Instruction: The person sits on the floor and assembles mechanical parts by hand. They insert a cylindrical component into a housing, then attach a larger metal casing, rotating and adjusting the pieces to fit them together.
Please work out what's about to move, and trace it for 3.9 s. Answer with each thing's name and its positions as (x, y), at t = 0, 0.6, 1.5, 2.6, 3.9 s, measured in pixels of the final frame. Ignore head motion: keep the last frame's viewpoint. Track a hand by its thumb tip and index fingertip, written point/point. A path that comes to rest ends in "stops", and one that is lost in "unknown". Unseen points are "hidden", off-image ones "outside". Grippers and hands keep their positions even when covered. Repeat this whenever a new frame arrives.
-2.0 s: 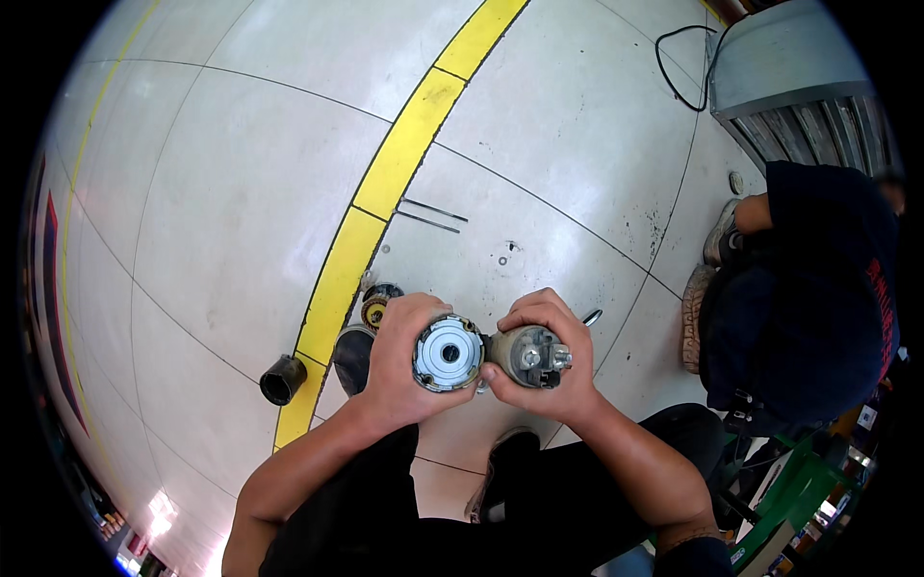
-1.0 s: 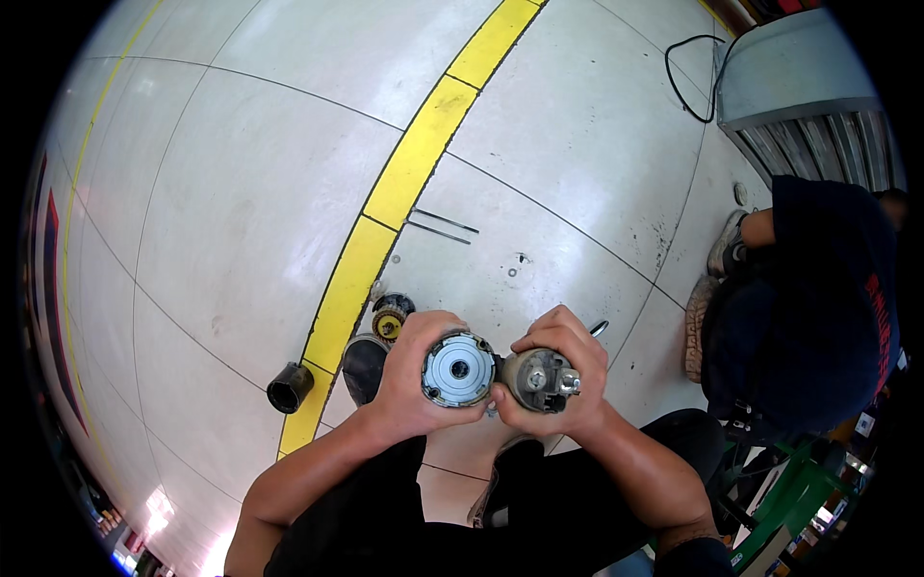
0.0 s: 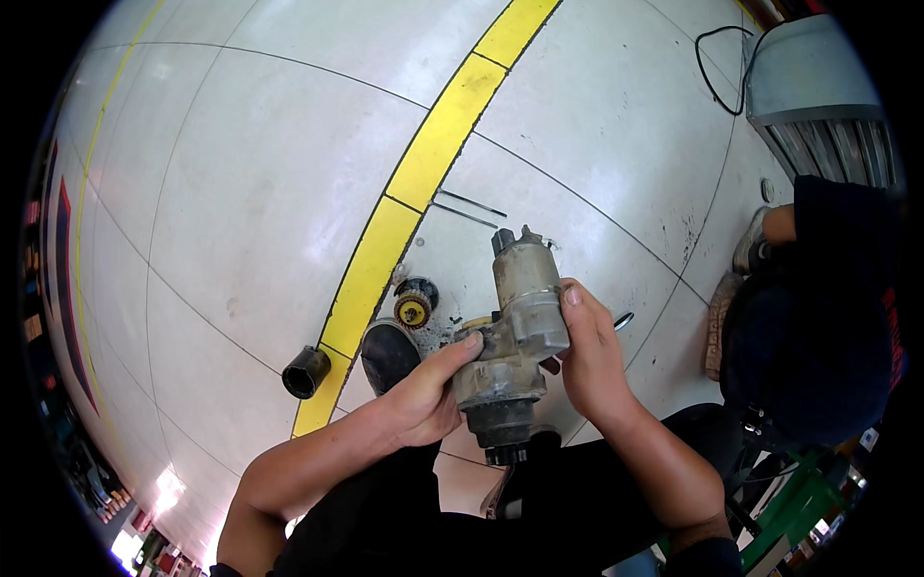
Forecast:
grey metal starter motor housing with solenoid: (511, 351) (505, 349) (512, 321) (511, 331) (537, 333)
left hand: (471, 331)/(512, 338) (447, 313)/(522, 344) (506, 367)/(464, 293) (507, 373)/(475, 302) (521, 375)/(499, 305)
right hand: (564, 284)/(527, 309) (555, 283)/(530, 319) (526, 320)/(528, 272) (520, 307)/(532, 278) (530, 349)/(561, 287)

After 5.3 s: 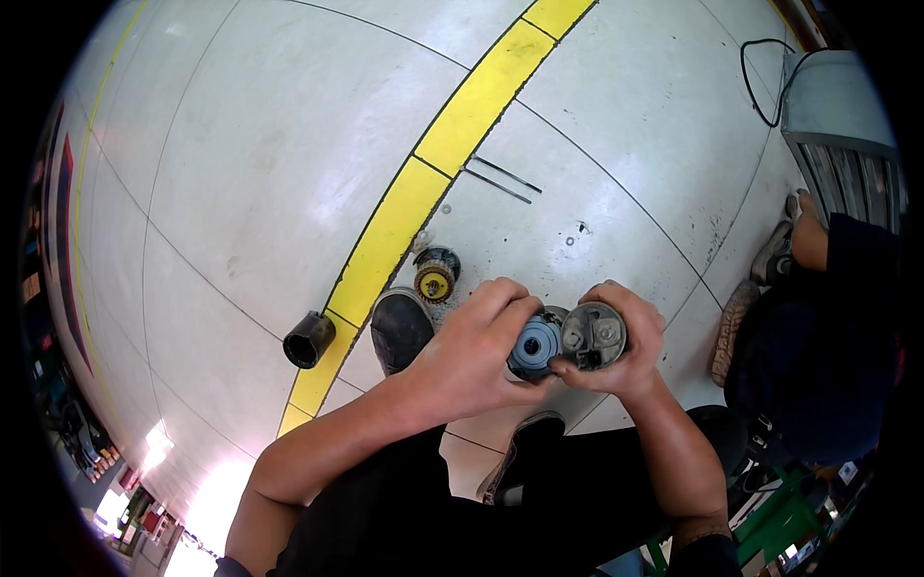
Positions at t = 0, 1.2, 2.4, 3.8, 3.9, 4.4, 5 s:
grey metal starter motor housing with solenoid: (559, 342) (564, 306) (577, 293) (586, 286) (587, 287) (596, 292) (602, 293)
left hand: (537, 372)/(534, 305) (542, 352)/(543, 260) (571, 351)/(553, 358) (560, 358)/(533, 390) (558, 356)/(528, 399) (554, 380)/(516, 396) (554, 388)/(527, 408)
right hand: (541, 362)/(584, 295) (593, 271)/(562, 289) (644, 258)/(607, 259) (644, 253)/(609, 253) (645, 256)/(612, 260) (662, 265)/(626, 252) (674, 266)/(639, 254)

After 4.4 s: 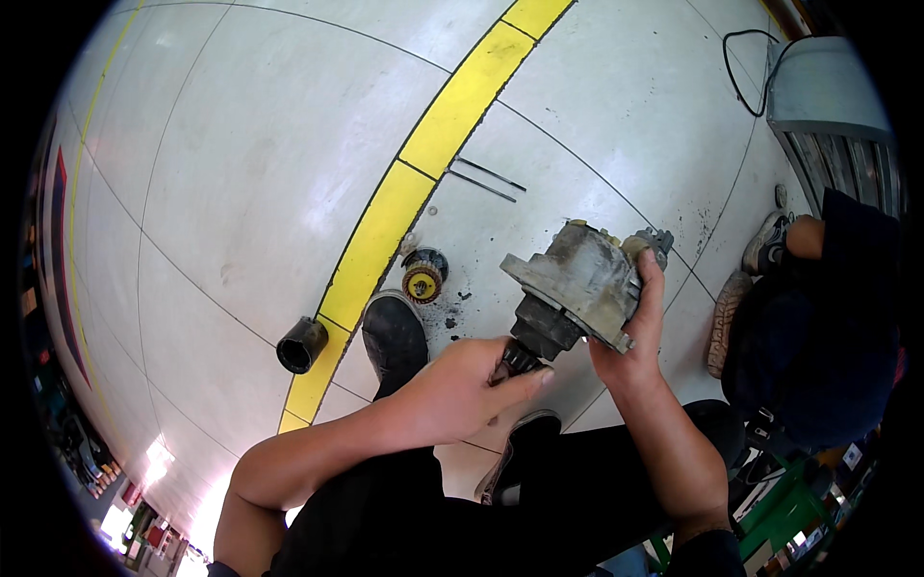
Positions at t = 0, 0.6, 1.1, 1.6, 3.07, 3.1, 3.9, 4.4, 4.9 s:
grey metal starter motor housing with solenoid: (582, 286) (588, 286) (587, 282) (616, 319) (596, 420) (597, 420) (605, 400) (587, 408) (588, 415)
left hand: (543, 375)/(506, 392) (542, 382)/(517, 403) (539, 381)/(506, 411) (535, 392)/(533, 351) (522, 401)/(543, 364) (522, 401)/(543, 365) (518, 390)/(533, 361) (522, 394)/(544, 361) (514, 401)/(536, 369)
right hand: (649, 257)/(612, 245) (660, 256)/(625, 247) (660, 249)/(628, 242) (702, 317)/(680, 262) (592, 515)/(690, 404) (591, 514)/(688, 404) (596, 489)/(692, 371) (573, 486)/(656, 378) (580, 504)/(667, 388)

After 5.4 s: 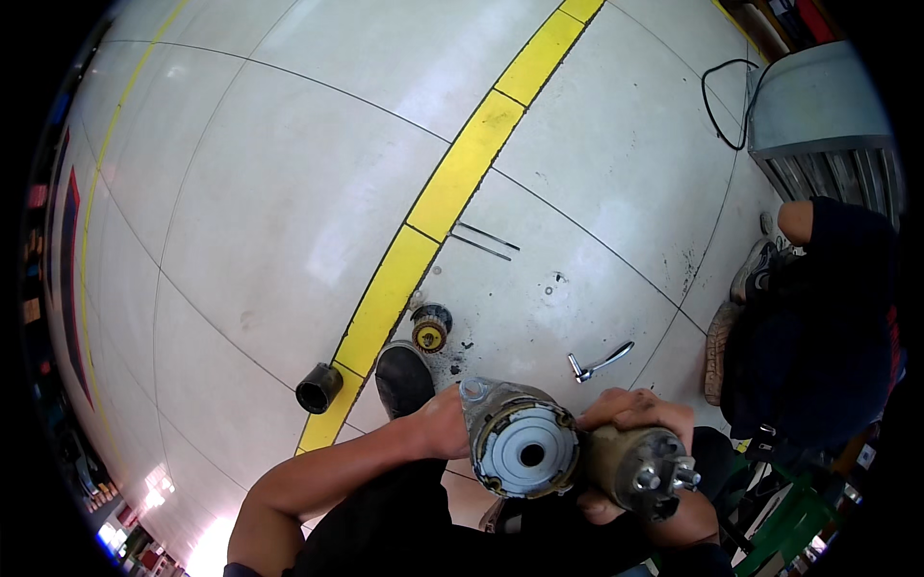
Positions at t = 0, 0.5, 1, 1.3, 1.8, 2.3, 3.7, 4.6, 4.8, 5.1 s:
grey metal starter motor housing with solenoid: (563, 446) (560, 440) (568, 442) (574, 433) (576, 422) (567, 407) (578, 378) (572, 368) (561, 397) (550, 423)
left hand: (503, 436)/(524, 407) (505, 434)/(524, 405) (503, 433)/(520, 401) (510, 426)/(530, 393) (515, 422)/(533, 385) (511, 410)/(522, 388) (516, 422)/(510, 394) (494, 404)/(521, 386) (488, 400)/(512, 392) (480, 405)/(501, 406)
right hand: (555, 512)/(615, 417) (546, 503)/(608, 415) (554, 504)/(622, 412) (558, 493)/(631, 403) (561, 480)/(629, 388) (560, 460)/(615, 375) (609, 398)/(629, 338) (605, 372)/(615, 328) (567, 435)/(609, 356) (545, 469)/(592, 383)

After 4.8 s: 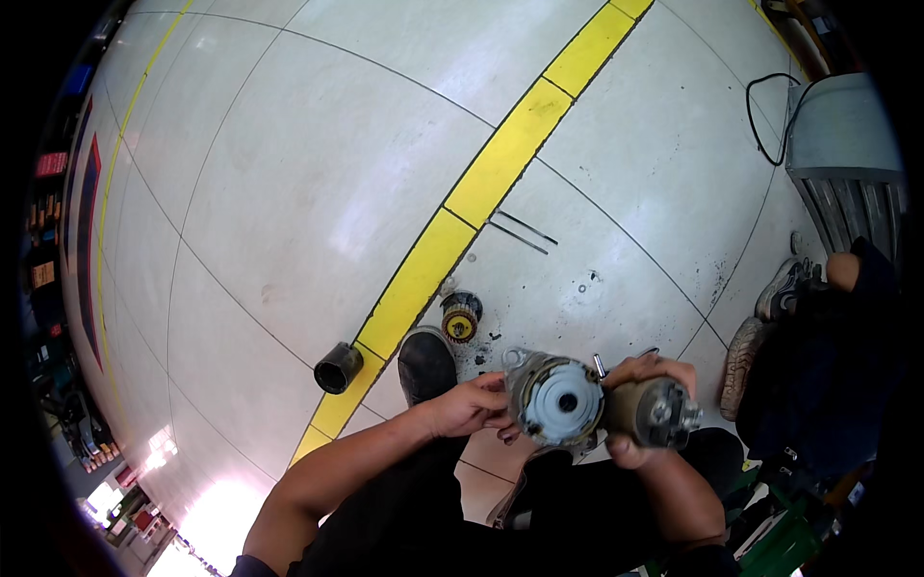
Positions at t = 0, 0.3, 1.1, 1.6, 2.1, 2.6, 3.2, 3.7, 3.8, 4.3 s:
grey metal starter motor housing with solenoid: (586, 401) (572, 426) (550, 442) (548, 441) (568, 428) (586, 360) (553, 324) stops
left hand: (510, 396)/(534, 389) (501, 399)/(521, 402) (518, 422)/(533, 420) (518, 410)/(534, 419) (497, 404)/(527, 388) (496, 389)/(497, 355) (449, 339)/(454, 325) (462, 346)/(455, 329) (463, 346)/(455, 329) (472, 345)/(463, 323)
right hand: (593, 443)/(641, 366) (567, 475)/(624, 393) (543, 491)/(588, 415) (539, 491)/(584, 414) (560, 472)/(616, 393) (588, 376)/(631, 331) (545, 337)/(576, 311) (542, 339)/(574, 313) (544, 339)/(574, 313) (551, 331)/(580, 309)

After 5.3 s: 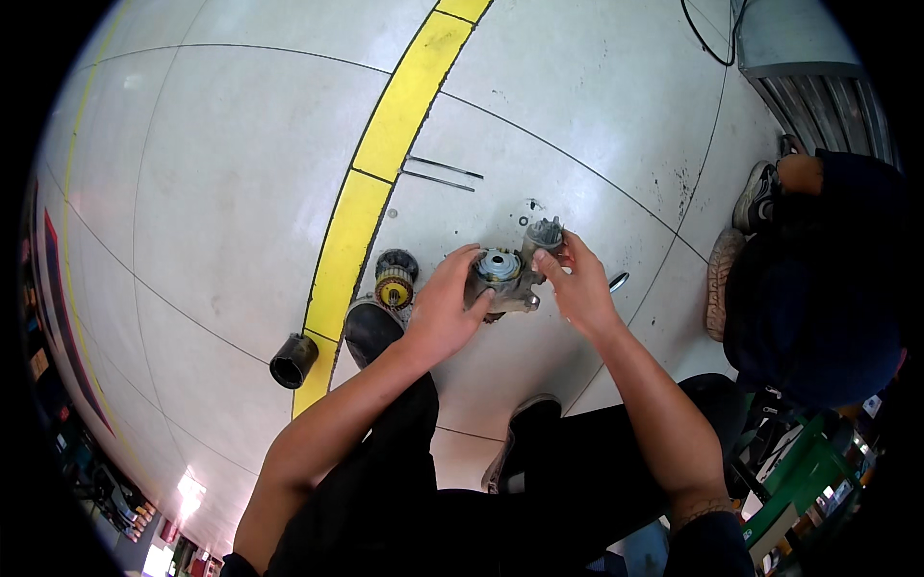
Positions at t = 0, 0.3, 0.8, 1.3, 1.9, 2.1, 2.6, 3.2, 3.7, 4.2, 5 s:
grey metal starter motor housing with solenoid: (513, 271) (512, 266) (514, 268) (512, 267) (512, 267) (512, 270) (512, 258) (486, 241) (492, 240) (497, 236) (499, 249)
left hand: (484, 295)/(476, 251) (484, 295)/(465, 255) (477, 282)/(471, 276) (487, 287)/(476, 278) (470, 296)/(473, 279) (477, 299)/(475, 280) (480, 291)/(473, 284) (450, 270)/(452, 275) (462, 271)/(456, 279) (476, 289)/(463, 280) (474, 302)/(460, 285)
right hand: (538, 253)/(543, 240) (556, 248)/(550, 233) (544, 260)/(541, 252) (539, 262)/(539, 248) (533, 265)/(540, 250) (529, 267)/(540, 253) (554, 250)/(552, 248) (513, 285)/(513, 259) (505, 284)/(502, 270) (505, 288)/(499, 285) (517, 293)/(499, 292)

